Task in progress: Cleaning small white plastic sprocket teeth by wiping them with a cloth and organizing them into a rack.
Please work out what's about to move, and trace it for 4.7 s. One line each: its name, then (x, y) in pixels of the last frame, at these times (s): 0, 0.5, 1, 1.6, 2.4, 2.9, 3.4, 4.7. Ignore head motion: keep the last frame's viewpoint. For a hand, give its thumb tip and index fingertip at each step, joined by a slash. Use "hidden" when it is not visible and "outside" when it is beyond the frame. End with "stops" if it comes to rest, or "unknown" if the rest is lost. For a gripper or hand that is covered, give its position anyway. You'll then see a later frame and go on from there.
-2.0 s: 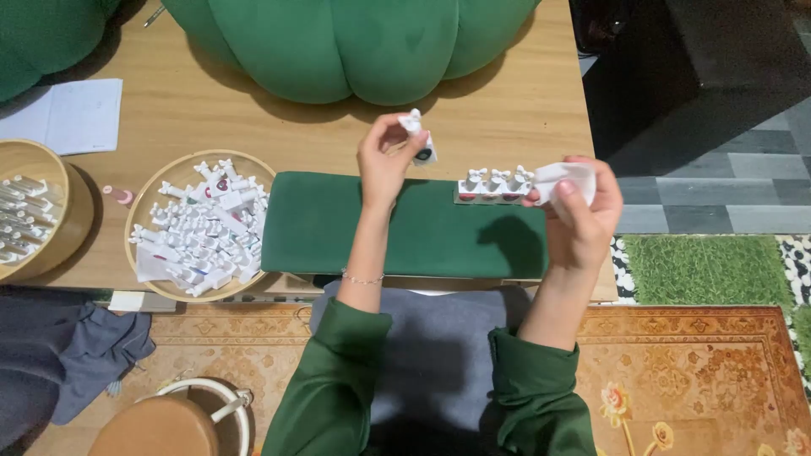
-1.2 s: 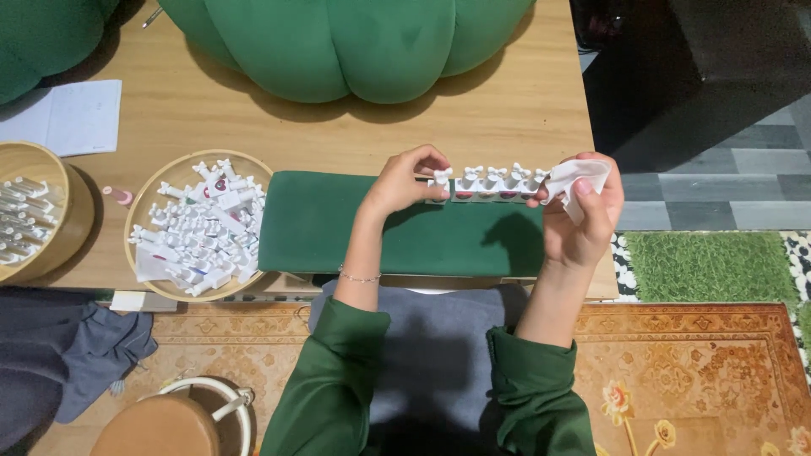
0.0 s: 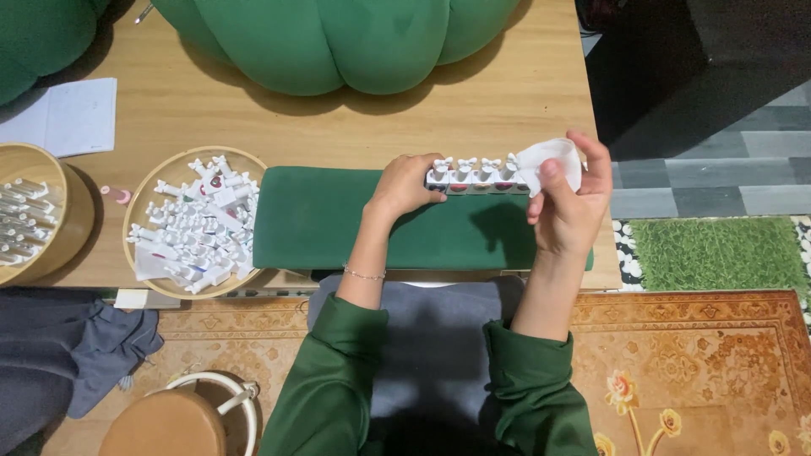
white wiping cloth: (550, 162) (542, 153) (576, 155) (573, 160) (458, 192) (446, 187) (459, 203) (570, 180)
left hand: (443, 200)/(443, 172) (446, 203)/(443, 172) (451, 204)/(450, 167) (442, 211)/(446, 164) (430, 187)/(430, 178) (417, 184)/(418, 175) (444, 195)/(443, 184) (203, 251)/(200, 251)
right hand: (550, 165)/(577, 137) (534, 171)/(558, 141) (651, 171)/(586, 127) (586, 156)/(588, 148) (519, 201)/(456, 171) (515, 184)/(512, 179) (442, 218)/(479, 148) (592, 186)/(573, 152)

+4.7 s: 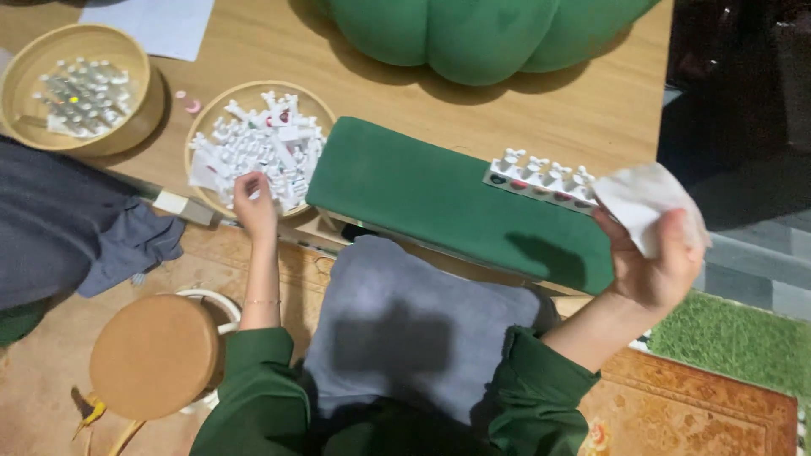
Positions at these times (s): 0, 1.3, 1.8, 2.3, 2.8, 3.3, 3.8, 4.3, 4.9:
white wiping cloth: (646, 203) (701, 244) (682, 240) (681, 235) (680, 239) (615, 215) (642, 231) (564, 214) (524, 213)
white bow-capped bottle with pale label: hidden hidden hidden hidden (219, 107) (388, 125) (603, 198) (558, 193) (533, 173)
left hand: (261, 177)/(259, 176) (247, 152)/(237, 133) (241, 148)/(238, 128) (240, 151)/(245, 145) (198, 92)/(197, 93) (364, 83)/(368, 78) (583, 152)/(594, 141) (570, 162)/(586, 160) (560, 170)/(547, 150)
right hand: (671, 211)/(654, 179) (709, 240)/(714, 213) (688, 234)/(694, 211) (685, 231)/(690, 209) (698, 229)/(699, 200) (643, 227)/(633, 199) (735, 259)/(623, 200) (573, 216)/(569, 182) (528, 200)/(551, 157)

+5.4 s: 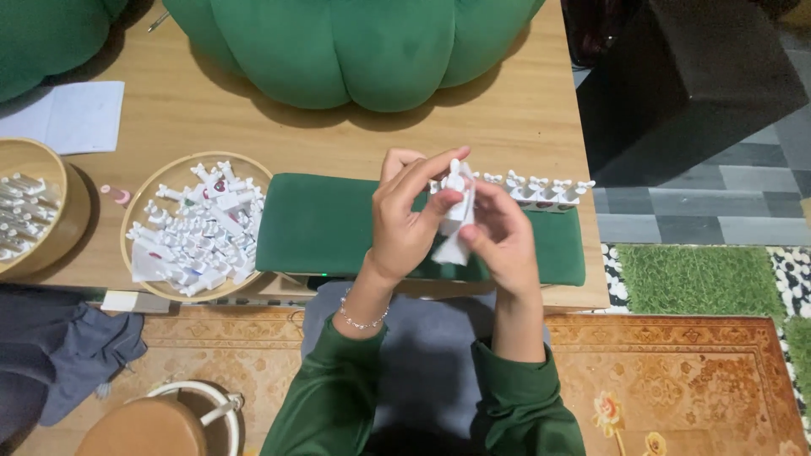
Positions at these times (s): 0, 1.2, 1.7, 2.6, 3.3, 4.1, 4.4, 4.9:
white wiping cloth: (455, 238) (483, 226) (445, 247) (452, 247) (458, 246) (479, 236) (452, 250) (454, 235)
white bow-capped bottle with pale label: (454, 195) (432, 200) (431, 199) (443, 206) (446, 206) (435, 207) (434, 204) (440, 208)
left hand: (461, 194)/(463, 149) (415, 168)/(440, 142) (409, 176)/(432, 147) (425, 184)/(445, 159) (427, 187)/(447, 159) (411, 178)/(434, 154) (405, 173)/(426, 147) (418, 186)/(442, 160)
right hand: (456, 228)/(465, 180) (499, 200)/(473, 181) (451, 230)/(425, 215) (453, 235)/(437, 222) (460, 235)/(443, 226) (502, 201)/(447, 187) (480, 254)/(448, 180) (443, 248)/(438, 211)

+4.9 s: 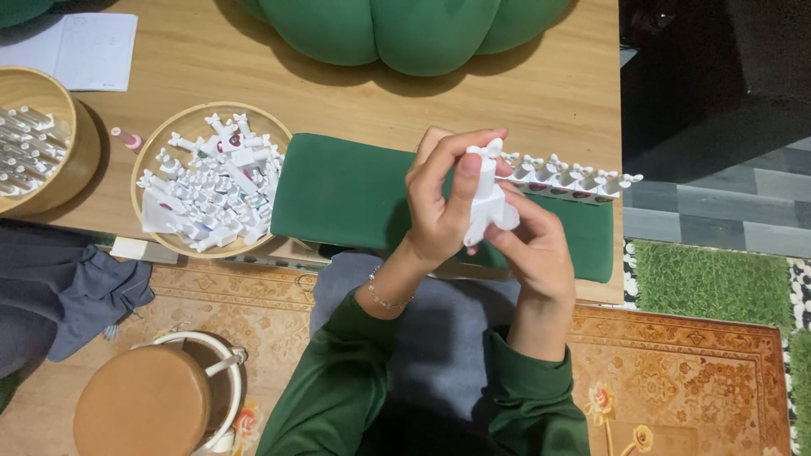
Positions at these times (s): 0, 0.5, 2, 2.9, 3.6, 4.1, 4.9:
white wiping cloth: (493, 219) (497, 207) (501, 215) (527, 197) (505, 208) (507, 217) (493, 245)
white bow-capped bottle with pale label: (487, 189) (478, 188) (483, 207) (502, 197) (488, 198) (488, 207) (475, 221)
left hand: (472, 164)/(501, 135) (465, 173)/(483, 141) (473, 212)/(495, 169) (499, 186)/(521, 129) (490, 193)/(489, 147) (494, 202)/(493, 154) (477, 209)/(474, 166)
right hand: (479, 232)/(478, 191) (490, 211)/(499, 158) (482, 239)/(508, 169) (531, 200)/(513, 162) (517, 195)/(494, 166) (510, 220)/(490, 168) (492, 247)/(478, 182)

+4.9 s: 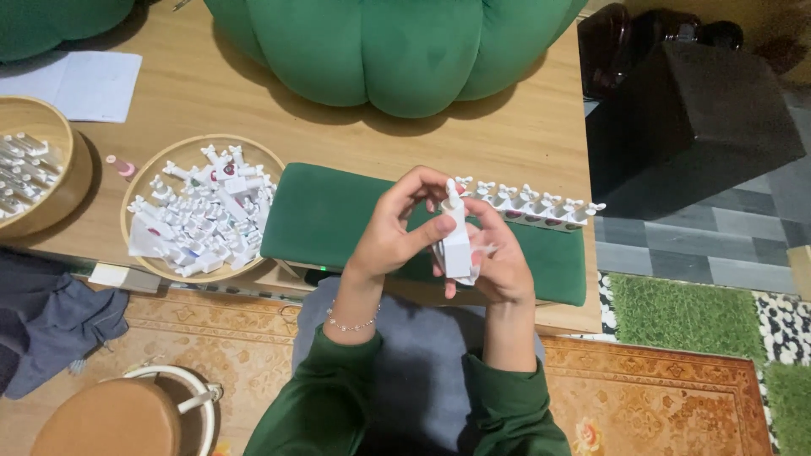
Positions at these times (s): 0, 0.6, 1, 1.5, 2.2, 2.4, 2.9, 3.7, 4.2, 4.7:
white wiping cloth: (473, 258) (460, 235) (476, 227) (487, 232) (492, 230) (488, 228) (496, 234) (494, 250) (461, 240) (470, 252)
white bow-capped bottle with pale label: (456, 236) (464, 212) (465, 203) (474, 206) (478, 211) (473, 211) (471, 236) (482, 228) (483, 234) (484, 241)
left hand: (458, 222)/(455, 186) (476, 210)/(464, 177) (475, 204)/(468, 171) (483, 209)/(474, 179) (481, 216)/(471, 184) (477, 213)/(463, 183) (482, 251)/(472, 215) (493, 239)/(478, 208) (492, 243)/(483, 216) (480, 247)/(491, 215)
right hand: (472, 259)/(458, 203) (476, 228)/(471, 181) (463, 235)/(487, 176) (487, 236)/(493, 183) (495, 234)/(501, 181) (497, 233)/(499, 179) (514, 247)/(510, 185) (505, 233)/(539, 208) (483, 234)/(474, 216) (494, 233)/(481, 211)

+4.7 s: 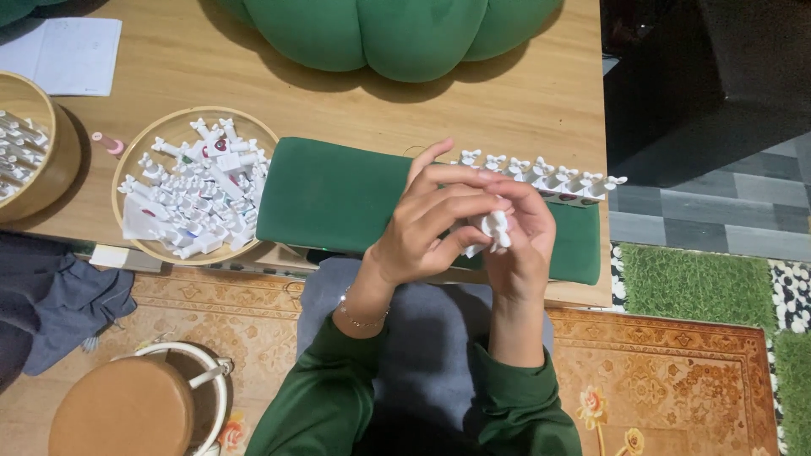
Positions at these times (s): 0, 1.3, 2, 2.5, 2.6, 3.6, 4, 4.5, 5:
white wiping cloth: (479, 239) (509, 249) (528, 223) (501, 255) (512, 242) (531, 240) (501, 247) (487, 249) (505, 212)
white bow-capped bottle with pale label: (495, 229) (517, 231) (534, 241) (516, 233) (512, 229) (524, 249) (515, 244) (500, 215) (496, 206)
left hand: (492, 239)/(504, 202) (508, 223)/(538, 196) (520, 238)/(555, 217) (504, 226)/(537, 199) (498, 224)/(524, 194) (511, 246)/(547, 229) (504, 243)/(535, 227) (491, 211)/(513, 188) (514, 219)/(511, 174)
right hand: (507, 219)/(491, 193) (563, 208)/(537, 163) (566, 206)/(535, 153) (542, 219)/(545, 173) (538, 222)/(544, 177) (527, 241)/(539, 197) (505, 219)/(502, 165) (497, 212)/(488, 174) (504, 195)/(498, 185)

